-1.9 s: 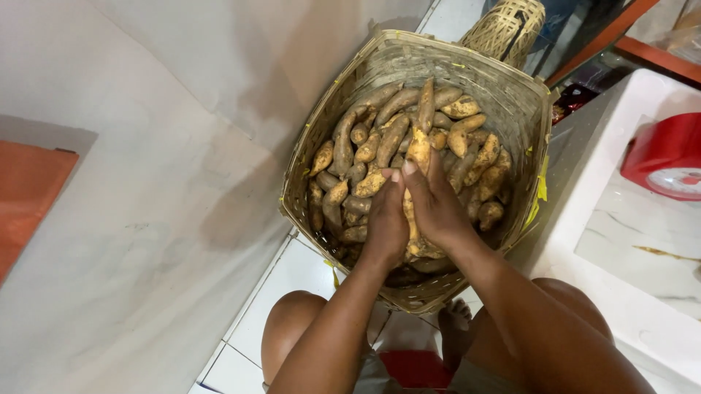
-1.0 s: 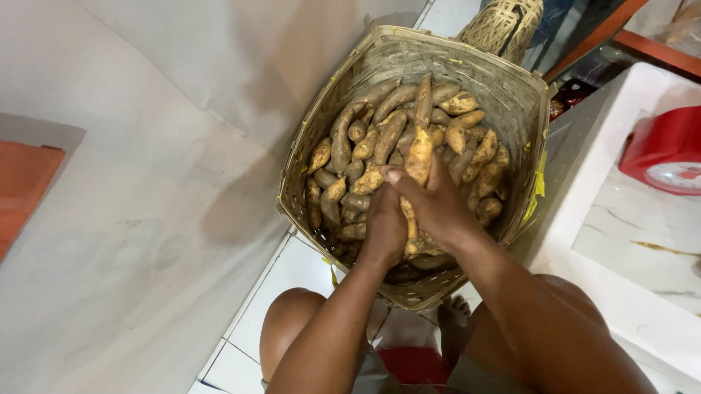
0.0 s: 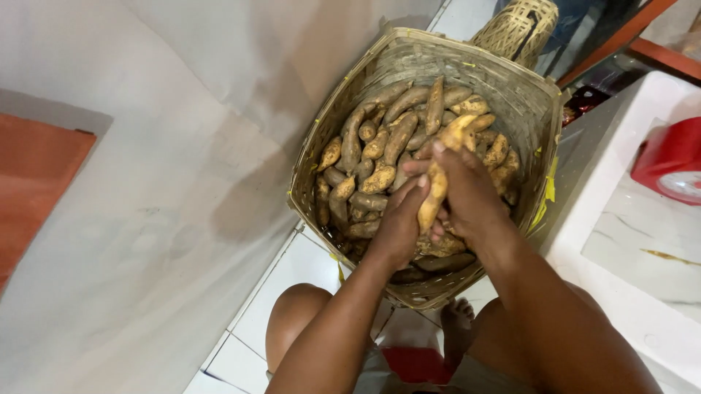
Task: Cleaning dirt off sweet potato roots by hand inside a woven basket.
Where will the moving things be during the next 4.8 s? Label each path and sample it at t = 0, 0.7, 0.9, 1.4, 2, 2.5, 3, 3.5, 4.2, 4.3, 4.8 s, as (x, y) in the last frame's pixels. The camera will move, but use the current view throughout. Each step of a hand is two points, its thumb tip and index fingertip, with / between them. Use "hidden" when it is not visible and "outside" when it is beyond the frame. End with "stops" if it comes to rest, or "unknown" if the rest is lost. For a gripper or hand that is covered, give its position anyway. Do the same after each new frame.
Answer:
long yellow-orange sweet potato: (439, 177) (432, 170) (449, 177) (438, 163) (441, 175) (454, 191) (455, 190) (433, 173) (451, 178) (458, 182) (459, 179)
left hand: (425, 176)/(443, 186) (421, 172)/(442, 191) (442, 190)/(451, 206) (450, 191)/(442, 173) (429, 175)/(453, 192) (439, 185)/(456, 225) (435, 184)/(454, 212) (415, 172)/(437, 197) (450, 198)/(446, 205) (463, 210)/(446, 210) (455, 204)/(450, 205)
right hand: (436, 144)/(422, 155) (419, 159)/(406, 163) (443, 144)/(427, 153) (432, 145)/(419, 147) (459, 129)/(418, 144) (484, 117)/(434, 157) (473, 120)/(442, 154) (439, 143)/(415, 155) (473, 126)/(431, 158) (481, 120)/(438, 157) (504, 111)/(449, 151)

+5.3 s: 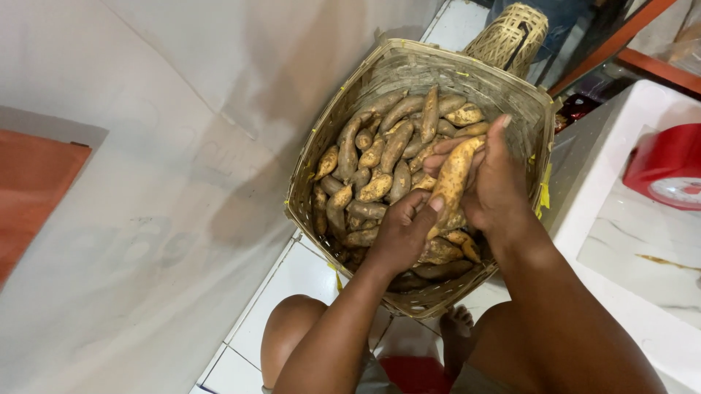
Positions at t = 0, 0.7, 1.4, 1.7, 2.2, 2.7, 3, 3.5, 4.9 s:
long yellow-orange sweet potato: (451, 184) (441, 178) (449, 178) (442, 176) (441, 182) (422, 182) (446, 202) (441, 213) (428, 192)
left hand: (437, 200)/(446, 207) (423, 189)/(439, 199) (447, 203)/(440, 208) (443, 199)/(440, 208) (440, 199)/(441, 215) (405, 188)/(433, 211) (429, 195)/(447, 224) (426, 195)/(447, 238) (412, 188)/(435, 215)
right hand: (513, 118)/(437, 149) (493, 123)/(471, 141) (494, 121)/(437, 154) (462, 133)/(435, 145) (456, 133)/(429, 150) (427, 153)/(409, 158) (464, 126)/(419, 161) (456, 136)/(422, 166) (416, 155)/(409, 178)

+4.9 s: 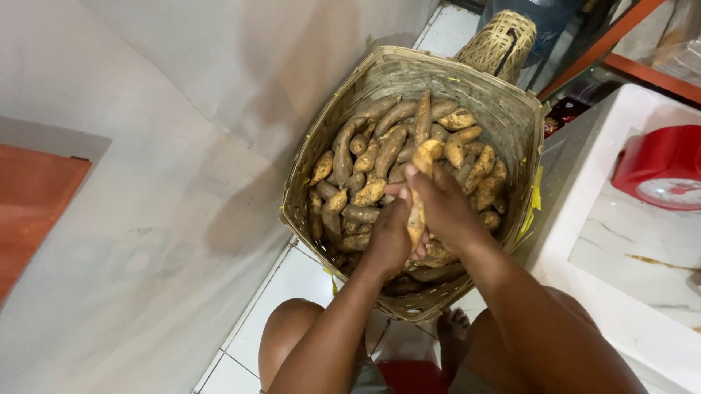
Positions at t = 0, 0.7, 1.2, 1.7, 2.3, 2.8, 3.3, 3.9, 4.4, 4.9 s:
long yellow-orange sweet potato: (418, 195) (440, 204) (427, 184) (421, 190) (436, 211) (427, 192) (424, 202) (427, 198) (438, 203) (402, 180)
left hand: (403, 192)/(427, 218) (427, 204)/(446, 203) (428, 204)/(429, 216) (405, 190)/(425, 208) (427, 205)/(436, 201) (421, 204)/(428, 216) (411, 197)/(427, 203) (408, 193)/(432, 220) (424, 194)/(444, 219) (390, 174)/(414, 202)
right hand: (405, 159)/(400, 182) (449, 130)/(423, 160) (417, 158)/(400, 173) (403, 165)/(404, 175) (454, 139)/(414, 174) (441, 143)/(405, 174) (427, 148)/(405, 174) (443, 139)/(404, 171) (456, 129)/(424, 165) (396, 176)/(400, 167)

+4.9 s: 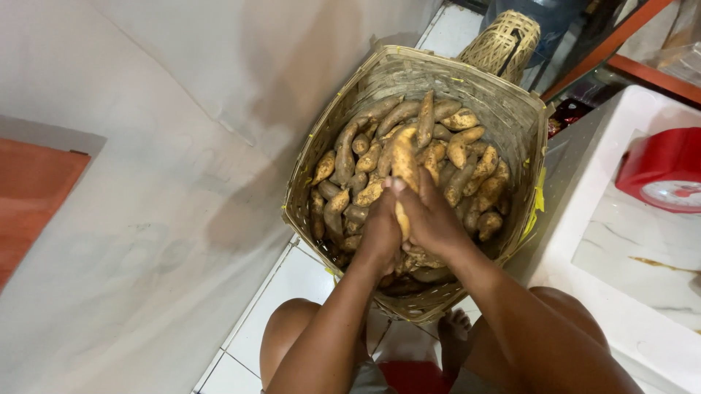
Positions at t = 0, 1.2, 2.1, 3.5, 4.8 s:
long yellow-orange sweet potato: (404, 182) (447, 199) (402, 174) (417, 184) (374, 179)
left hand: (393, 176)/(416, 204) (439, 208)/(444, 214) (397, 184)/(407, 178) (403, 198)/(403, 182) (376, 162)/(381, 169)
right hand: (399, 178)/(402, 169) (486, 132)/(430, 165) (411, 171)/(398, 165) (454, 143)/(443, 156) (394, 221)/(394, 202)

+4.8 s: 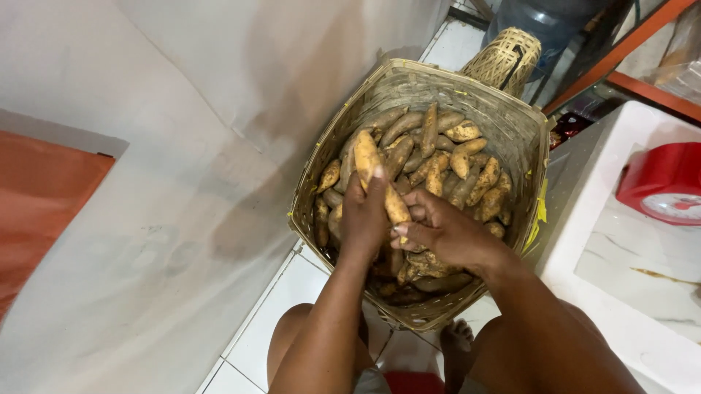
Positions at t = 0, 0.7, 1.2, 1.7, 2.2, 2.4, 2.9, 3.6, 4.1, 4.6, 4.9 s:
long yellow-orange sweet potato: (381, 186) (428, 225) (423, 216) (407, 204) (424, 209) (420, 208) (422, 204) (403, 199) (442, 210) (420, 195) (415, 204)
left hand: (384, 169)/(388, 176) (420, 201)/(419, 173) (410, 195)/(407, 168) (391, 185)/(410, 190) (416, 193)/(432, 202) (413, 189)/(429, 201) (400, 195)/(427, 206) (387, 190)/(405, 198) (420, 208)/(443, 211) (410, 193)/(418, 211) (403, 197)/(420, 209)
right hand: (400, 227)/(399, 209) (440, 159)/(436, 145) (421, 169)/(425, 139) (409, 182)/(423, 145) (425, 169)/(426, 144) (420, 173)/(417, 145) (438, 159)/(431, 144) (401, 190)/(414, 151) (469, 139)/(430, 153) (420, 172)/(430, 146) (413, 181)/(431, 148)

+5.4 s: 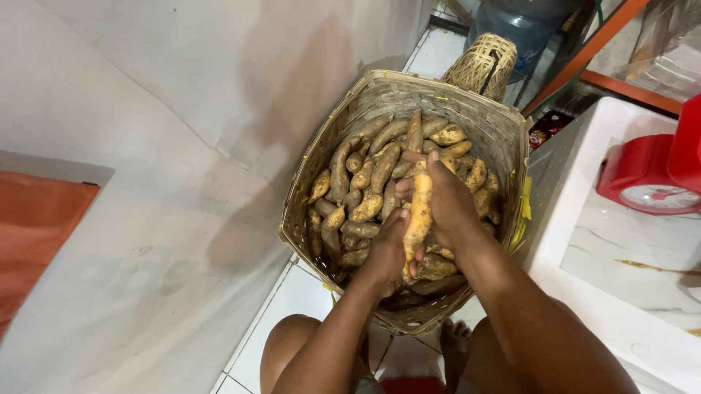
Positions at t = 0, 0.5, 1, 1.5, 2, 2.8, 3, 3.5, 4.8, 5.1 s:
long yellow-orange sweet potato: (419, 213) (416, 213) (412, 213) (417, 195) (406, 197) (412, 195) (429, 197) (408, 194) (432, 210) (402, 200)
left hand: (403, 210)/(421, 220) (405, 208)/(417, 206) (398, 211)/(416, 220) (418, 221)/(413, 219) (392, 206)/(407, 202) (423, 216)/(410, 199) (427, 219)/(428, 213) (404, 207)/(413, 207) (425, 220)/(434, 237) (383, 204)/(408, 213)
right hand: (440, 155)/(409, 155) (421, 154)/(394, 174) (404, 169)/(402, 165) (400, 170)/(401, 181) (389, 193)/(398, 189) (422, 164)/(395, 169) (444, 145)/(412, 165) (408, 168)/(385, 180) (437, 150)/(413, 182) (385, 190)/(406, 163)

